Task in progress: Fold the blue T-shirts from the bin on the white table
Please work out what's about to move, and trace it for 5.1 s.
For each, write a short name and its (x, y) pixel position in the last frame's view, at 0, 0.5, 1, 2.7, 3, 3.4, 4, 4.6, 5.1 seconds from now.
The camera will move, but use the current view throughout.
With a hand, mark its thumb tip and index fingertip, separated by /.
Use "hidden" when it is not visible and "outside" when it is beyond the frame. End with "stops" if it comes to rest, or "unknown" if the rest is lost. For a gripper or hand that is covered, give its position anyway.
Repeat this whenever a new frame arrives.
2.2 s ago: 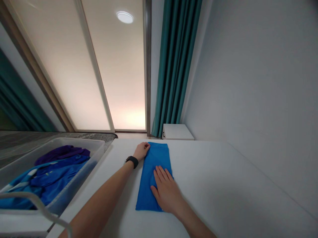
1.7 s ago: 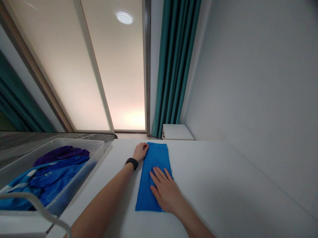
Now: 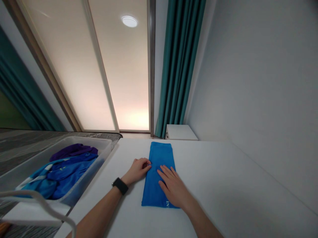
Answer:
blue T-shirt with white marathon print: (161, 173) (161, 172) (161, 173) (163, 177) (162, 172) (162, 173) (162, 181) stops
left hand: (151, 166)/(151, 167) (153, 172)/(155, 174) (152, 206)/(154, 204) (150, 189)/(151, 184) (151, 178)/(151, 171) (150, 177)/(148, 166) (154, 157)/(153, 163) (155, 157)/(156, 161) (154, 158)/(154, 163)
right hand: (158, 181)/(156, 170) (159, 183)/(156, 171) (160, 183)/(157, 172) (165, 173)/(162, 172) (162, 161)/(162, 162) (161, 155)/(164, 160) (163, 159)/(165, 164) (164, 158)/(165, 162) (167, 157)/(168, 162)

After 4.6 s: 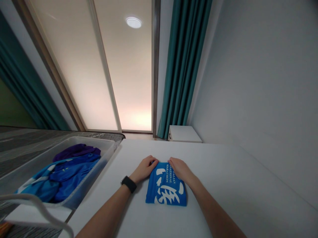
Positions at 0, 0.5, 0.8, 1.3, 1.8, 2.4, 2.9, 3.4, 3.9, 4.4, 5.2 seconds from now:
blue T-shirt with white marathon print: (166, 184) (166, 183) (166, 183) (166, 183) (166, 182) (167, 178) (168, 168) (167, 169) (165, 170) stops
left hand: (159, 160)/(160, 164) (158, 161)/(157, 166) (157, 160)/(155, 166) (156, 158)/(156, 164) (157, 161)/(156, 165) (153, 158)/(153, 162) (151, 169)/(154, 168) (148, 158)/(149, 158) (164, 169)/(165, 159) (168, 172)/(167, 158) (177, 178)/(175, 160)
right hand: (168, 161)/(169, 165) (171, 160)/(172, 165) (170, 160)/(171, 164) (174, 159)/(172, 162) (174, 158)/(172, 161) (156, 179)/(159, 167) (175, 167)/(170, 160) (170, 168)/(169, 158) (167, 166)/(166, 158) (179, 154)/(171, 152) (182, 155)/(173, 151)

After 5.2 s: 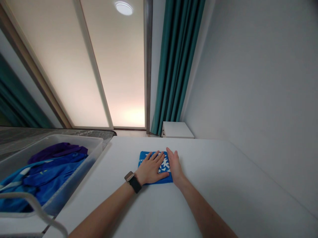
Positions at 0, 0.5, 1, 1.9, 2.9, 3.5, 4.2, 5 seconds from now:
left hand: (169, 174)/(167, 156) (169, 177)/(166, 157) (170, 178)/(167, 156) (162, 164)/(162, 154) (140, 160)/(143, 152) (153, 167)/(153, 156) (148, 164)/(150, 155) (144, 162)/(145, 152)
right hand: (174, 151)/(166, 147) (175, 150)/(167, 146) (175, 149)/(166, 145) (168, 153)/(164, 149) (163, 161)/(161, 155) (154, 166)/(153, 155) (154, 165)/(153, 156) (176, 150)/(168, 147)

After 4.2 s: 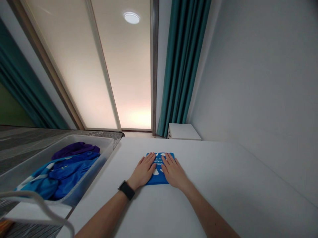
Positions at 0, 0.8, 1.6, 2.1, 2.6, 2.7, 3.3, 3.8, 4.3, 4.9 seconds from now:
left hand: (155, 164)/(158, 155) (152, 162)/(152, 153) (158, 169)/(158, 156) (159, 175)/(158, 156) (144, 158)/(145, 150) (143, 163)/(145, 153) (143, 181)/(147, 155) (145, 170)/(148, 155) (146, 183)/(151, 162) (148, 180)/(153, 160)
right hand: (161, 165)/(161, 156) (183, 151)/(175, 148) (165, 165)/(163, 156) (167, 163)/(165, 155) (176, 160)/(172, 153) (177, 160)/(173, 153) (176, 165)/(170, 155) (176, 162)/(169, 158) (175, 163)/(169, 157) (175, 170)/(169, 167)

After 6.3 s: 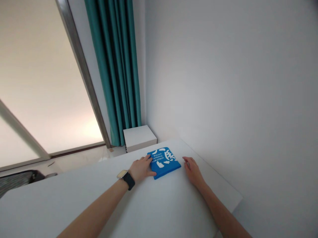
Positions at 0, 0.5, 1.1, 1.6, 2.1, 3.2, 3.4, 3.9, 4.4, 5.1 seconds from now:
blue T-shirt with white marathon print: (163, 162) (170, 158) (171, 157) (172, 159) (175, 157) (176, 153) stops
left hand: (156, 174)/(154, 160) (162, 169)/(160, 156) (162, 173)/(166, 166) (152, 160)/(158, 160) (159, 163)/(161, 153) (164, 171)/(167, 158) (159, 158)/(161, 151) (159, 152)/(161, 146) (159, 153)/(161, 147) (156, 150)/(158, 144)
right hand: (186, 163)/(182, 158) (186, 171)/(185, 161) (185, 171)/(186, 161) (184, 173)/(182, 163) (173, 180)/(168, 169) (181, 173)/(183, 161) (182, 173)/(184, 162) (188, 172)/(191, 162) (184, 172)/(181, 166) (181, 169)/(182, 160)

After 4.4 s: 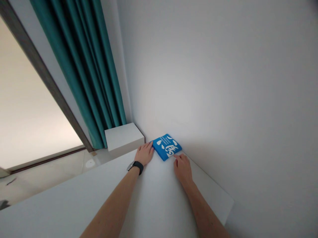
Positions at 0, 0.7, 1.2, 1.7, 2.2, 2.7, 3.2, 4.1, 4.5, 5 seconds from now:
left hand: (153, 148)/(153, 142) (149, 146)/(150, 140) (163, 166)/(167, 156) (162, 169)/(167, 158) (152, 170)/(156, 167) (147, 184)/(151, 180) (130, 206)/(135, 198) outside outside unknown
right hand: (177, 160)/(173, 156) (174, 159)/(174, 151) (172, 159)/(172, 150) (174, 159)/(174, 150) (173, 162)/(171, 155) (166, 178)/(163, 169) (146, 197)/(149, 181) outside outside unknown

